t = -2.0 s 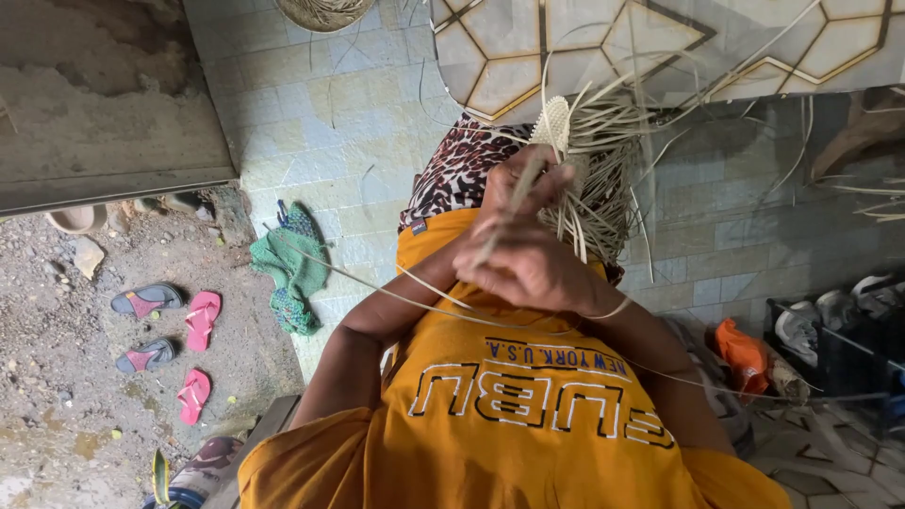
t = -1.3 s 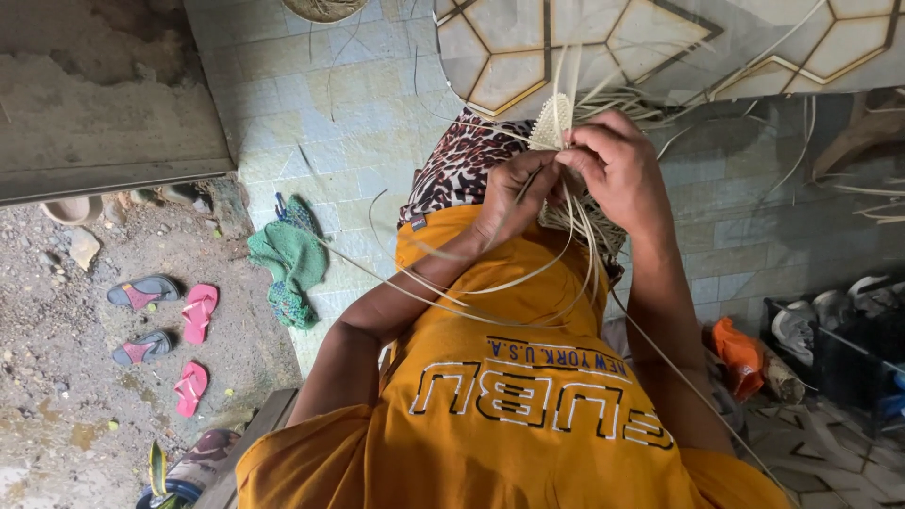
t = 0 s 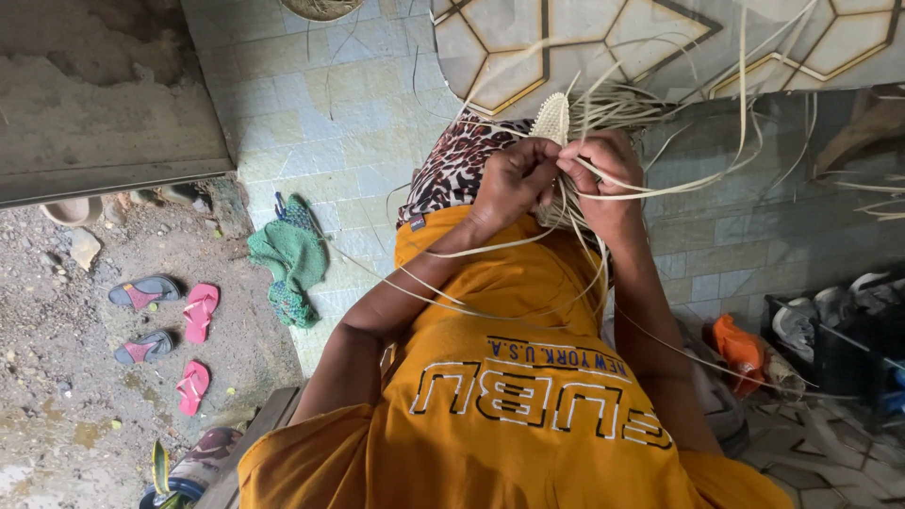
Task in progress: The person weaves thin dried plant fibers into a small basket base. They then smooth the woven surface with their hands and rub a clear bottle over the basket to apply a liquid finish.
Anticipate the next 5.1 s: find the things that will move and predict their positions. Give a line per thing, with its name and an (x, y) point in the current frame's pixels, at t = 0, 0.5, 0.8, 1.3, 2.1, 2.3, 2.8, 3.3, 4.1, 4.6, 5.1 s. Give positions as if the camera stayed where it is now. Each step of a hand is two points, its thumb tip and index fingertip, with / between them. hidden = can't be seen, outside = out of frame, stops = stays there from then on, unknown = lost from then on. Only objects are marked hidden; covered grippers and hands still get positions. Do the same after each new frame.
left hand: (554, 163)/(562, 157) (555, 155)/(565, 158) (560, 164)/(565, 164) (556, 155)/(559, 160) (556, 151)/(561, 149) (565, 154)/(560, 149) (566, 162)/(567, 164) (555, 150)/(547, 145) (556, 147)/(566, 153) (554, 149)/(567, 157) (554, 153)/(557, 155)
right hand: (560, 154)/(565, 149) (578, 163)/(563, 162) (565, 145)/(570, 138) (556, 173)/(559, 154) (538, 223)/(536, 217) (561, 163)/(571, 122) (867, 71)/(758, 12) (553, 151)/(551, 141) (578, 122)/(571, 104) (565, 166)/(574, 167) (551, 188)/(559, 186)

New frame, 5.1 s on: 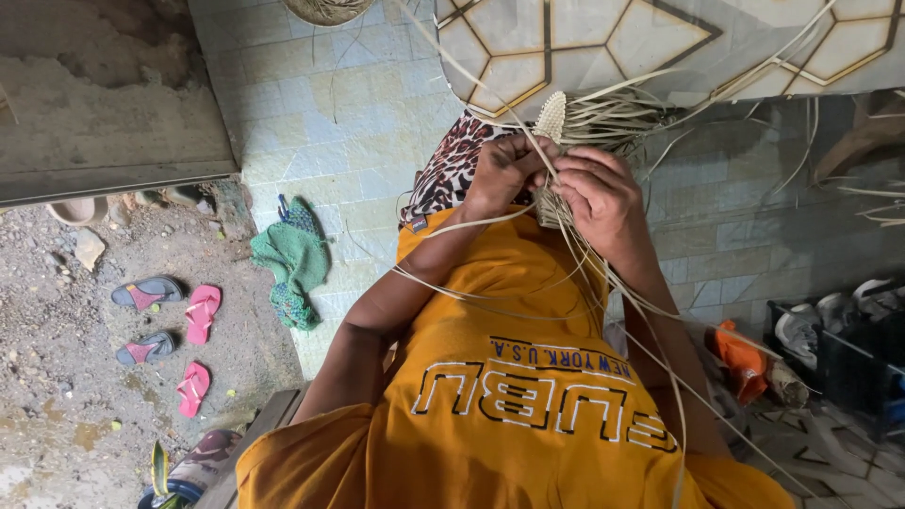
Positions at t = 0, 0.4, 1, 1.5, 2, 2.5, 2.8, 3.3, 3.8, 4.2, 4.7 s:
left hand: (552, 150)/(555, 153) (558, 157)/(563, 158) (554, 162)/(563, 154) (554, 163)/(564, 153) (559, 162)/(568, 155) (557, 160)/(566, 157) (557, 155)/(564, 156) (557, 159)/(558, 166) (566, 159)/(569, 171) (560, 159)/(574, 158) (557, 156)/(562, 171)
right hand: (550, 184)/(557, 182) (574, 153)/(574, 149) (558, 153)/(565, 136) (563, 160)/(560, 123) (565, 161)/(563, 120) (565, 163)/(570, 165) (571, 174)/(559, 168) (593, 157)/(621, 184) (577, 164)/(587, 165) (511, 176)/(509, 181) (548, 136)/(560, 135)

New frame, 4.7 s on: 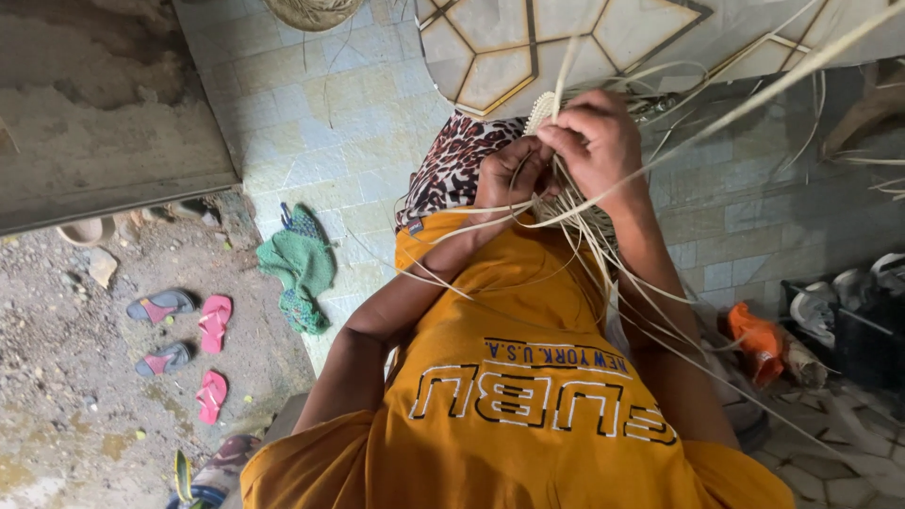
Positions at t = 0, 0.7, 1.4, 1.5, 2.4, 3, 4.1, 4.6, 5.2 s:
woven straw basket with long loose fibers: (546, 134) (547, 138) (551, 141) (550, 142) (562, 156) (557, 168) (608, 137) (710, 137) (792, 84)
left hand: (547, 150)/(554, 164) (545, 149)/(551, 151) (544, 152)/(555, 159) (553, 150)/(555, 155) (556, 148)/(555, 159) (569, 183)/(557, 173) (557, 169)/(585, 134) (558, 64)/(579, 62) (527, 71)/outside
right hand: (538, 129)/(551, 127) (535, 182)/(535, 172) (550, 180)/(550, 170) (548, 183)/(549, 173) (726, 250)/(703, 236) (530, 252)/(581, 198) (600, 181)/(632, 162) (730, 226)/(804, 207) (791, 140)/(862, 137)

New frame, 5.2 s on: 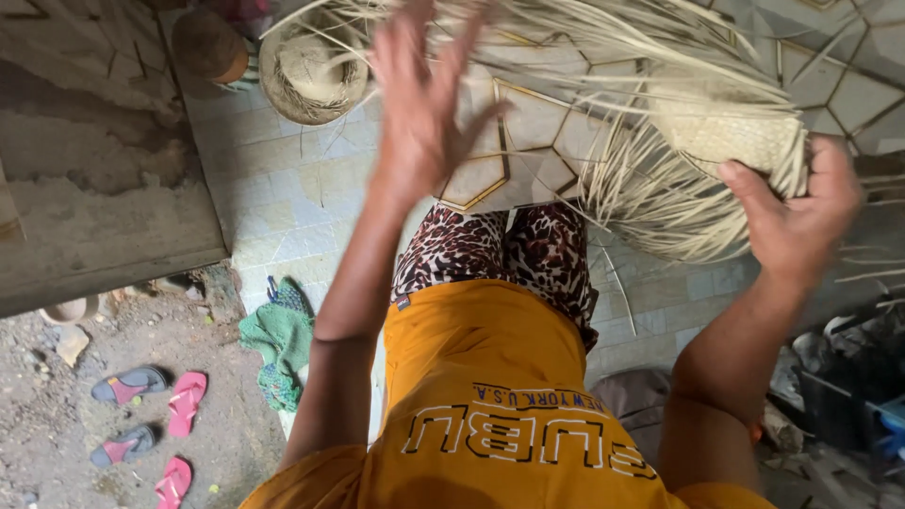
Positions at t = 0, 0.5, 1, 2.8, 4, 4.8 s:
woven straw basket with long loose fibers: (725, 130) (710, 196) (562, 160) (491, 163) (477, 176) (466, 160)
flat green plastic scraper: hidden hidden outside hidden (719, 250) (599, 231)
left hand: (511, 98)/(446, 27) (571, 256)/(597, 237) (470, 295)/(470, 282) unknown
right hand: (726, 157)/(779, 152) (709, 275)/(742, 263) (584, 197)/(575, 194) (507, 176)/(510, 160) (721, 261)/(701, 258) (600, 250)/(609, 246)

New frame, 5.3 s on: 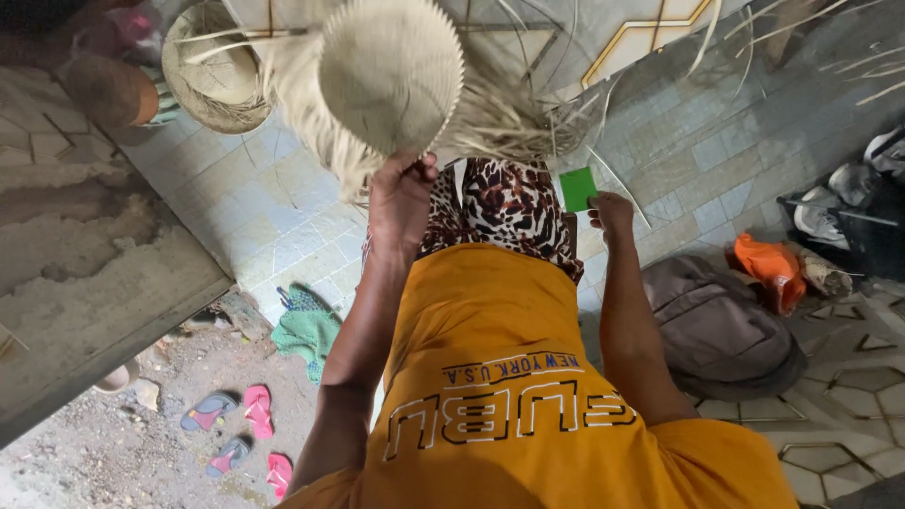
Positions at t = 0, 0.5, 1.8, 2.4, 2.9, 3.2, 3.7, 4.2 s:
woven straw basket with long loose fibers: (390, 75) (390, 91) (405, 113) (464, 34) (458, 38) (459, 33) (411, 6) (479, 39)
flat green plastic scraper: (577, 188) (633, 137) hidden hidden hidden hidden hidden hidden
left hand: (410, 152)/(413, 160) (408, 150)/(409, 162) (334, 145)/(373, 129) (390, 116)/(393, 128) (405, 123)/(403, 129) (395, 125)/(389, 122) (299, 77)/(266, 74) (423, 110)/(428, 116)
right hand: (592, 197)/(596, 192) (630, 158)/(651, 144) (581, 115)/(581, 121) (528, 82)/(468, 63) outside (535, 174)/(511, 148) outside (632, 6)/(618, 20)

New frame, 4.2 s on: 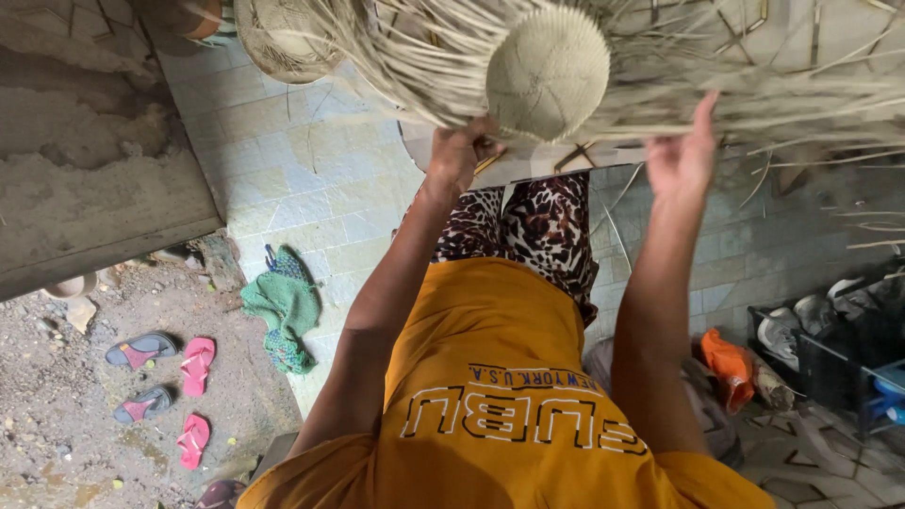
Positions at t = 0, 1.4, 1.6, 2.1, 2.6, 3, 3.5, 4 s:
woven straw basket with long loose fibers: (547, 73) (514, 101) (509, 97) (523, 128) (514, 110) stops
left hand: (494, 116)/(495, 123) (533, 108)/(521, 58) (540, 127)/(520, 76) (548, 145)/(527, 101) (515, 128)/(511, 81) (529, 115)/(512, 77) (531, 119)/(516, 78) (533, 123)/(517, 77)
right hand: (711, 91)/(688, 100) (544, 122)/(544, 99) (536, 114)/(533, 97) (534, 92)/(527, 88) (541, 106)/(533, 92) (539, 142)/(535, 107) (523, 101)/(516, 72) (526, 128)/(536, 102)

